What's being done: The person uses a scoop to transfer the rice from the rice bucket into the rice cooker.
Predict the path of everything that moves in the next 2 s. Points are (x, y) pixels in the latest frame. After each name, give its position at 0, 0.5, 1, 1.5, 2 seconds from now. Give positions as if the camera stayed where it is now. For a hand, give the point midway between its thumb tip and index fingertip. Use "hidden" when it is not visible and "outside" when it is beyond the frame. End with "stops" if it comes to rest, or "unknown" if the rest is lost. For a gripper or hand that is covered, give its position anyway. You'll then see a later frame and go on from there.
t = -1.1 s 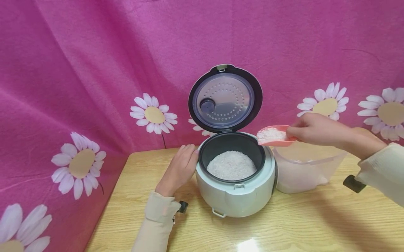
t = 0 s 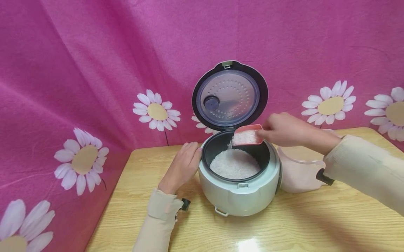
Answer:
small pink plastic scoop: (247, 136) (243, 135) (242, 133) (247, 131) (262, 126)
right hand: (262, 138) (256, 135) (255, 137) (262, 134) (278, 130)

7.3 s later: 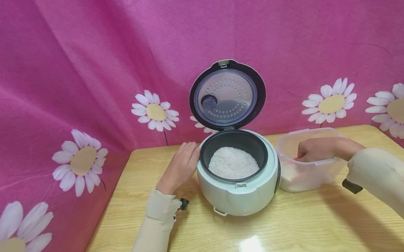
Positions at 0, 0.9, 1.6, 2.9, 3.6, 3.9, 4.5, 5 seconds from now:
small pink plastic scoop: (293, 167) (290, 161) (294, 155) (300, 145) (304, 135) (291, 136) (264, 137) (249, 146)
right hand: (298, 163) (300, 158) (301, 154) (311, 143) (320, 139) (308, 140) (279, 140) (266, 148)

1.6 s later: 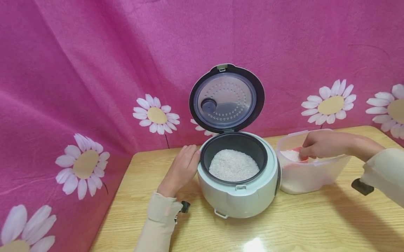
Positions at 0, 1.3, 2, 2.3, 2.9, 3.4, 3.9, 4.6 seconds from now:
small pink plastic scoop: (294, 156) (300, 146) (303, 137) (290, 137) (264, 139) (249, 148) (245, 153) (244, 152)
right hand: (301, 156) (311, 145) (319, 140) (308, 142) (279, 142) (266, 150) (262, 152) (259, 150)

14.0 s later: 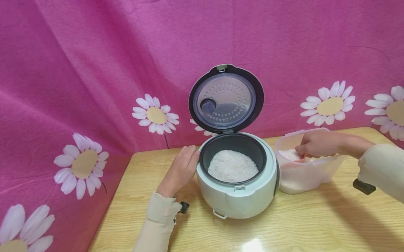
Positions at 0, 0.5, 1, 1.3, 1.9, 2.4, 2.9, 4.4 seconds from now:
small pink plastic scoop: (292, 157) (293, 154) (295, 148) (300, 146) (306, 141) (305, 138) (296, 140) (261, 153)
right hand: (301, 153) (303, 150) (309, 143) (314, 141) (321, 139) (322, 139) (315, 140) (273, 145)

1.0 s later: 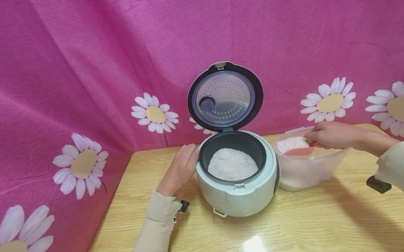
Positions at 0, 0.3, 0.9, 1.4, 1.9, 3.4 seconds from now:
small pink plastic scoop: (295, 146) (300, 143) (306, 138) (305, 135) (296, 138) (261, 151)
right hand: (309, 141) (315, 139) (321, 137) (322, 137) (316, 137) (273, 143)

